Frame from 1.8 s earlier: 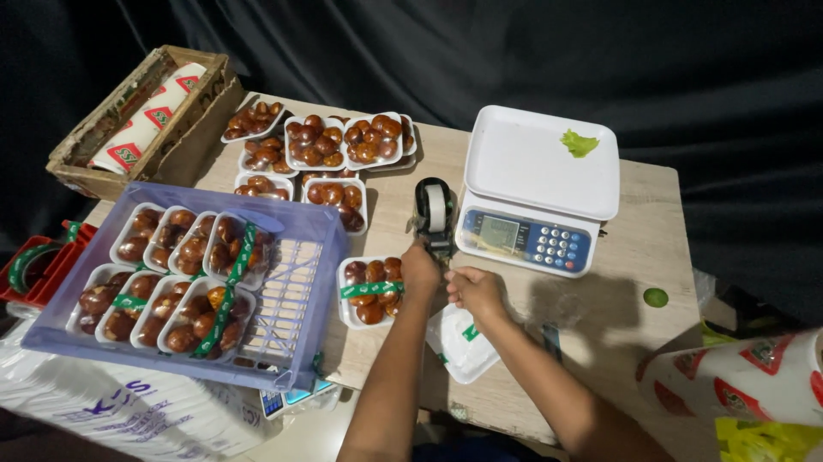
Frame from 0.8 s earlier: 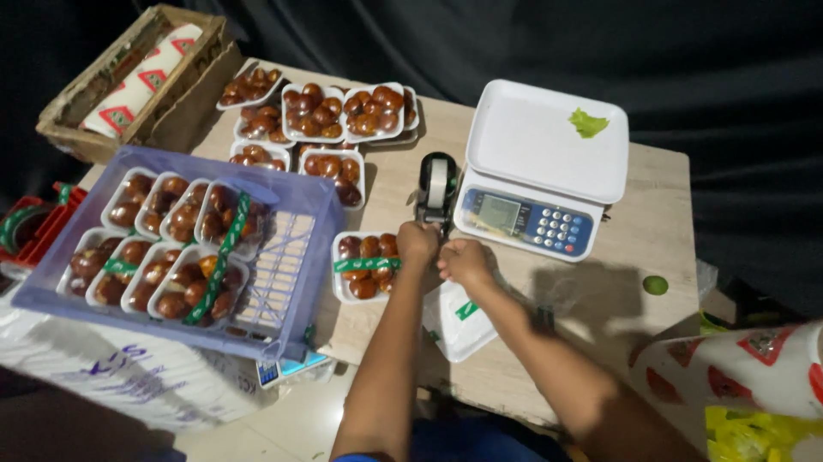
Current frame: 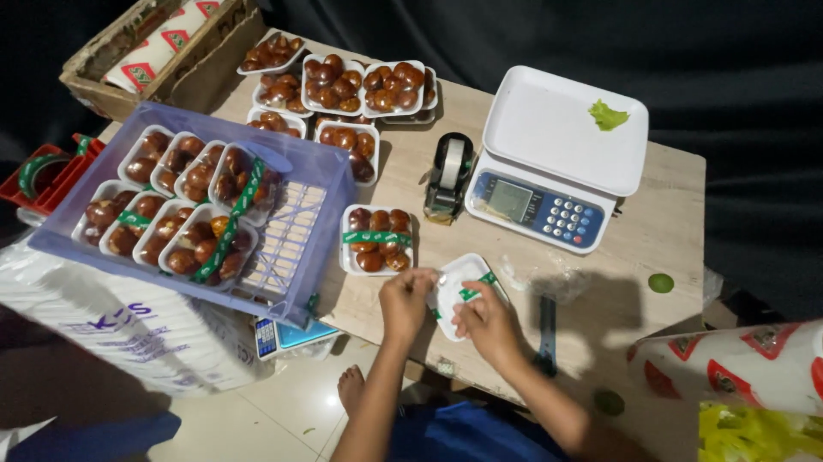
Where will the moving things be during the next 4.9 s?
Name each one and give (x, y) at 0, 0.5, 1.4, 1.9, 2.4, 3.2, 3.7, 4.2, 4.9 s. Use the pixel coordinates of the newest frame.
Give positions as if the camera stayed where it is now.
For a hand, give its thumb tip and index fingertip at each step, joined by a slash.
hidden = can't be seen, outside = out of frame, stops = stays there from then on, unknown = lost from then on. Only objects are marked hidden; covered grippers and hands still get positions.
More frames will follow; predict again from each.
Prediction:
white tray of tomatoes with green band: (468, 294) (464, 297) (466, 292) (469, 288) (469, 288) (448, 304) (450, 301) (470, 301) (415, 316)
white tray of tomatoes with green band: (378, 240) (378, 240) (378, 240) (378, 240) (378, 240) (378, 240) (376, 239) (382, 238) (375, 217)
left hand: (429, 278)/(436, 274) (434, 300)/(439, 297) (439, 292)/(435, 284) (449, 284)/(441, 273) (458, 289)/(443, 275) (385, 308)/(374, 303) (354, 249)/(350, 243) (375, 252)/(367, 250) (373, 262)/(338, 242)
right hand: (460, 307)/(463, 285) (454, 331)/(465, 329) (460, 328)/(475, 331) (453, 315)/(444, 317) (493, 326)/(480, 328) (485, 291)/(466, 297) (487, 293)/(461, 294) (460, 328)/(479, 309) (425, 310)/(426, 293)

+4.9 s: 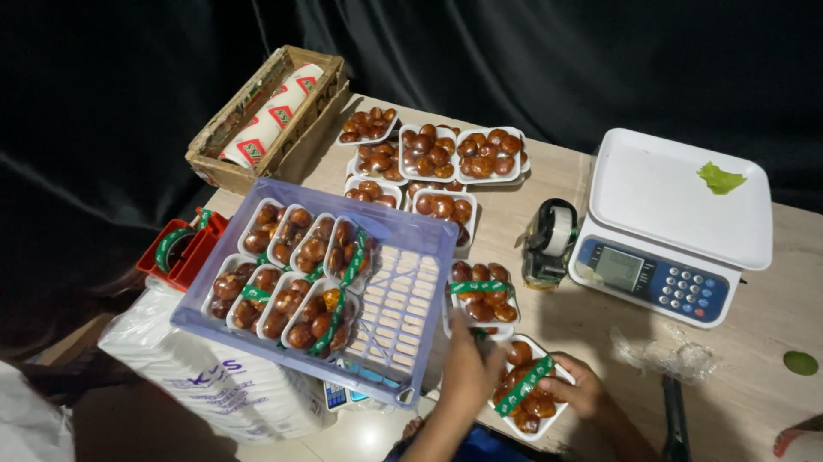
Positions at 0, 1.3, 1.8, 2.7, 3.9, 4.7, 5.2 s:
white tray of tomatoes with green band: (526, 386) (479, 369) (461, 366) stops
white tray of tomatoes with green band: (320, 320) (350, 305) (607, 367) (592, 364) (584, 372) (584, 372) (595, 364)
left hand: (502, 340)/(457, 313) (359, 317)/(332, 297) (592, 391)/(598, 361) (556, 339)/(551, 310) (536, 275)/(526, 270) (558, 270)/(559, 272) (606, 338)/(606, 331)
right hand: (540, 382)/(536, 362) (517, 390)/(521, 386) (653, 335)/(598, 345) (633, 350)/(629, 335) (566, 317)/(560, 321) (589, 316)/(577, 309) (616, 384)/(624, 357)

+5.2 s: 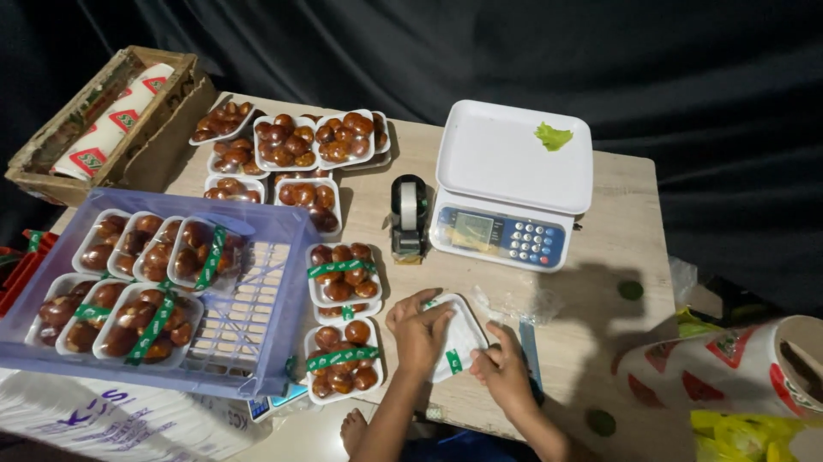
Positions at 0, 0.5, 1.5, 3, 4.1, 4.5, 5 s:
left hand: (451, 311)/(454, 304) (455, 312)/(445, 289) (403, 274)/(403, 265) (416, 253)/(418, 259) (424, 301)/(431, 297) (427, 313)/(432, 305) (431, 311)/(433, 304)
right hand: (474, 352)/(485, 325) (469, 353)/(484, 347) (483, 324)/(476, 331) (424, 297)/(420, 301) (444, 349)/(453, 333) (440, 360)/(455, 359) (438, 359)/(458, 366)

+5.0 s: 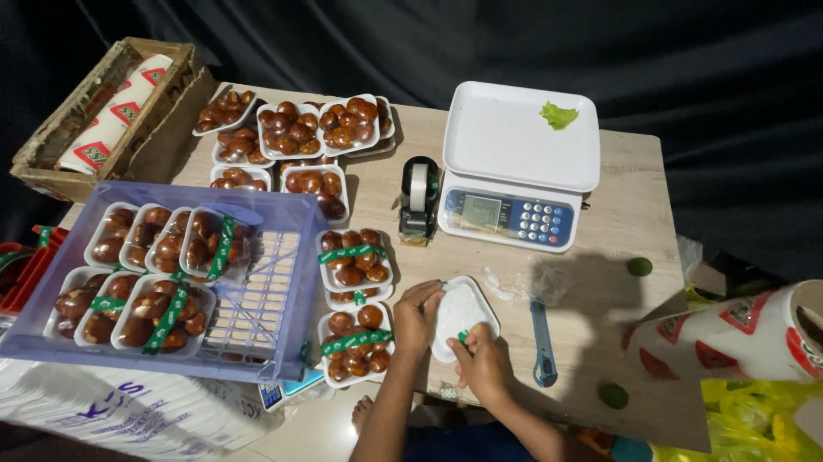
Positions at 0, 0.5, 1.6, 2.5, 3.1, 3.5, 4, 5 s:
white tray of tomatoes with green band: (462, 317) (460, 316) (459, 316) (417, 338) (407, 332) stops
white tray of tomatoes with green band: (216, 244) (216, 244) (216, 244) (216, 244) (216, 244) (211, 244) (203, 241) (485, 292)
left hand: (440, 292)/(442, 286) (421, 280)/(429, 269) (453, 298)/(445, 280) (392, 352)/(400, 345) (317, 329)/(330, 328) (214, 244)/(179, 239) (207, 249)/(183, 248) (468, 324)/(481, 293)
right hand: (449, 339)/(468, 345) (450, 340)/(471, 348) (480, 355)/(472, 359) (449, 301)/(437, 312) (434, 308)/(432, 316) (450, 307)/(448, 302) (481, 283)/(476, 289) (498, 264)/(492, 255)

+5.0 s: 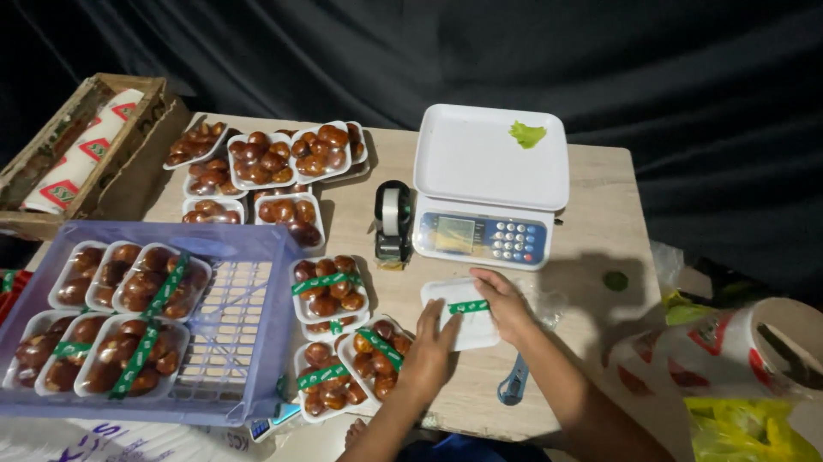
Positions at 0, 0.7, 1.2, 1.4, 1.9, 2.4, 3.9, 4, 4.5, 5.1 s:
left hand: (446, 345)/(457, 313) (396, 267)/(373, 242) (390, 260)/(390, 252) (385, 267)/(387, 252) (384, 254)/(388, 269) (390, 256)/(389, 262) (445, 294)/(449, 289) (445, 295)/(448, 288) (447, 289)/(441, 283) (424, 286)/(431, 281)
right hand: (474, 281)/(469, 272) (414, 237)/(412, 237) (391, 239)/(399, 238) (395, 253)/(399, 251) (407, 299)/(404, 302) (404, 296)/(402, 297) (465, 340)/(491, 309) (463, 340)/(490, 311) (468, 332)/(461, 322) (463, 339)/(455, 344)

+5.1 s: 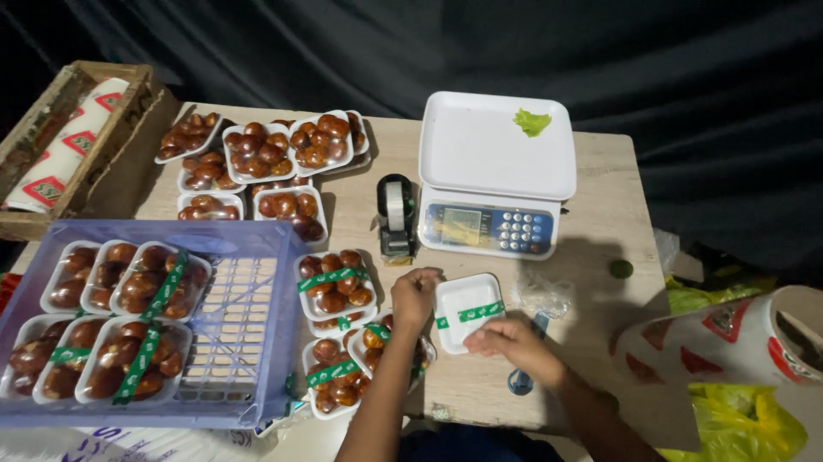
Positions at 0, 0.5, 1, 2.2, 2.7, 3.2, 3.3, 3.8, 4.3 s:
left hand: (432, 279)/(438, 273) (400, 253)/(395, 241) (390, 259)/(396, 248) (418, 252)/(422, 255) (483, 270)/(487, 271) (485, 276)/(488, 276) (487, 279)/(486, 270) (487, 273)/(479, 273) (491, 288)/(479, 273)
right hand: (475, 331)/(466, 336) (401, 234)/(404, 236) (419, 266)/(415, 264) (447, 295)/(441, 289) (494, 318)/(504, 317) (489, 321)/(505, 327) (489, 322)/(507, 334) (496, 291)/(487, 289) (494, 342)/(486, 346)

